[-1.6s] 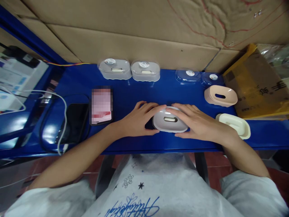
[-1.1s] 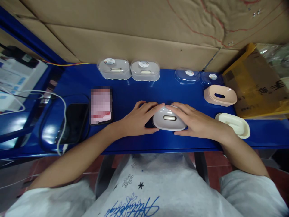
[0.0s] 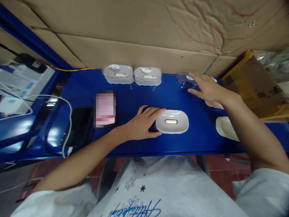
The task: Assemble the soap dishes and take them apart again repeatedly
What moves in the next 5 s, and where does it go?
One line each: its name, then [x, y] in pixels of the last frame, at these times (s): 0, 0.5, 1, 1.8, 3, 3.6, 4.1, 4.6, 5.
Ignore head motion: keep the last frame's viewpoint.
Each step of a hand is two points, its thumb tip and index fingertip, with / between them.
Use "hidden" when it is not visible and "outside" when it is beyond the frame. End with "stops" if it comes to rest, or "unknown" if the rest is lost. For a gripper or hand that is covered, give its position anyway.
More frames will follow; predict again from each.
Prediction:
grey slotted soap dish body: [172, 122] [172, 123] [172, 125] [168, 125] [172, 80] stops
clear lid with sticker: [187, 80] [181, 91] [174, 121] [169, 120] [174, 74] stops
cream soap dish base: [171, 122] [171, 123] [170, 123] [168, 122] [172, 79] stops
peach slotted soap dish body: [214, 103] [214, 103] [214, 103] [214, 103] [214, 103] [214, 103] [214, 103] [197, 110] [180, 118]
cream soap dish base: [225, 128] [225, 128] [225, 128] [225, 128] [225, 128] [230, 127] [171, 117] [174, 122] [166, 125]
left hand: [160, 133]/[167, 112] [160, 136]/[166, 108] [161, 136]/[163, 101] [161, 135]/[165, 105] [161, 130]/[169, 113] [160, 129]/[170, 115] [162, 131]/[169, 113] [157, 128]/[163, 122] [163, 134]/[166, 113]
right hand: [187, 91]/[187, 76] [179, 102]/[177, 85] [179, 134]/[168, 119] [171, 134]/[165, 118] [181, 85]/[181, 66] [231, 134]/[228, 124] [174, 129]/[169, 111] unknown

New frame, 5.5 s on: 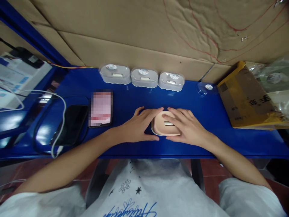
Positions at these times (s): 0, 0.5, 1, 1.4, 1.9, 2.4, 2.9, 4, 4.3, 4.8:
clear lid with sticker: [208, 89] [208, 89] [208, 89] [208, 89] [202, 92] [180, 105] [175, 109] [168, 122] stops
left hand: [159, 140]/[164, 108] [158, 135]/[163, 111] [158, 136]/[163, 112] [158, 136]/[163, 114] [156, 137]/[162, 115] [157, 137]/[163, 114] [158, 139]/[161, 104] [160, 137]/[163, 109] stops
right hand: [167, 137]/[162, 117] [165, 136]/[160, 117] [165, 137]/[160, 118] [166, 137]/[160, 117] [192, 100]/[196, 88] [186, 116]/[185, 98] [181, 125]/[178, 104] [176, 137]/[169, 113] [176, 140]/[169, 110] [176, 138]/[170, 110]

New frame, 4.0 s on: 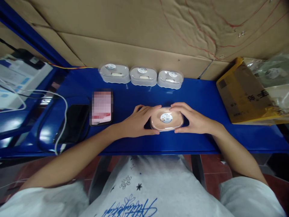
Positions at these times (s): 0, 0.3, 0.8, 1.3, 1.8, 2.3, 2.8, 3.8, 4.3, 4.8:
peach slotted soap dish body: [167, 122] [167, 123] [167, 122] [167, 123] [167, 123] [175, 114] [198, 86] [194, 83] stops
cream soap dish base: [166, 122] [166, 123] [166, 123] [166, 123] [166, 124] [174, 114] [198, 86] [194, 83] stops
clear lid with sticker: [167, 118] [167, 120] [167, 119] [167, 120] [167, 120] [176, 111] [200, 82] [196, 79] stops
left hand: [160, 134]/[162, 107] [159, 137]/[162, 108] [158, 137]/[161, 107] [158, 136]/[161, 108] [159, 135]/[165, 113] [158, 129]/[162, 105] [155, 127]/[163, 113] [157, 130]/[162, 113] [157, 136]/[163, 115] unknown
right hand: [175, 133]/[168, 110] [175, 137]/[168, 107] [175, 134]/[169, 107] [174, 135]/[168, 108] [174, 135]/[168, 108] [182, 126]/[178, 100] [200, 94]/[204, 81] [187, 99]/[192, 81] [176, 110]/[173, 97] [176, 110]/[173, 97]

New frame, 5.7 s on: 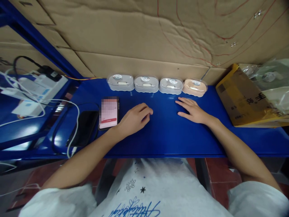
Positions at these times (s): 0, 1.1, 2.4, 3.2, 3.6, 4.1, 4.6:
grey slotted soap dish body: [121, 85] hidden [163, 122] [168, 125] [166, 124] [170, 139] [168, 139]
clear lid with sticker: [120, 79] hidden [164, 116] [178, 109] [176, 103] [166, 108] [127, 95]
cream soap dish base: hidden hidden hidden [167, 124] [165, 124] [168, 137] [167, 138]
right hand: [178, 114]/[174, 102] [178, 114]/[174, 102] [167, 136]/[162, 112] [179, 122]/[176, 104] [179, 110]/[178, 99] [167, 117]/[166, 103] [131, 105]/[131, 93]

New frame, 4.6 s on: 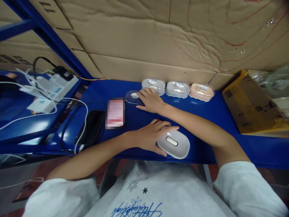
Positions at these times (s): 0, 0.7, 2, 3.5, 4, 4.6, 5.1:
grey slotted soap dish body: [174, 143] [173, 143] [158, 113] [166, 96] [140, 98] [135, 98] [135, 98]
clear lid with sticker: [135, 97] [139, 86] stops
cream soap dish base: [172, 142] [172, 142] [158, 114] [169, 123] [148, 121] [146, 116] [139, 116]
clear lid with sticker: [153, 83] [153, 83] [153, 83] [153, 83] [153, 83] [162, 83] [163, 83]
left hand: [167, 158]/[179, 129] [166, 159]/[179, 129] [159, 126]/[156, 102] [164, 133]/[164, 108] [139, 127]/[142, 110] [144, 122]/[148, 114] [138, 123]/[142, 115]
right hand: [137, 106]/[138, 95] [145, 95]/[145, 90] [154, 110]/[148, 96] [168, 105]/[165, 94] [144, 109]/[140, 97] [159, 94]/[158, 80] [158, 94]/[156, 81]

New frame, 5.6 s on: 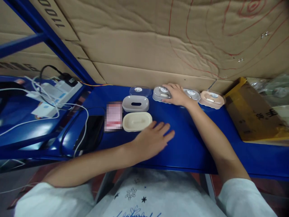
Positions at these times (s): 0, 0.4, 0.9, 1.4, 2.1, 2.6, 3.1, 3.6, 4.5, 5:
grey slotted soap dish body: [163, 96] [163, 96] [163, 96] [163, 96] [191, 117] [202, 119] [195, 119] [184, 120] [184, 122] [185, 112]
clear lid with sticker: [163, 92] [164, 92] [165, 111] [166, 115] [168, 123] [164, 95] stops
cream soap dish base: hidden hidden [163, 97] [163, 97] [192, 117] [196, 118] [189, 119] [184, 123] [178, 131] [177, 127]
left hand: [161, 140]/[169, 131] [168, 130]/[171, 124] [166, 128]/[168, 126] [163, 128]/[165, 123] [164, 131]/[164, 127] [163, 99]/[167, 95] [188, 99]/[192, 97] [176, 138]/[172, 108] [175, 139]/[174, 113] [169, 136]/[173, 126]
right hand: [162, 101]/[162, 86] [162, 101]/[162, 86] [167, 122]/[163, 105] [169, 123]/[164, 106] [192, 117]/[188, 115] [192, 117]/[189, 116] [185, 122]/[182, 119] [183, 133]/[178, 115] [190, 126]/[180, 114] [183, 118]/[184, 107]

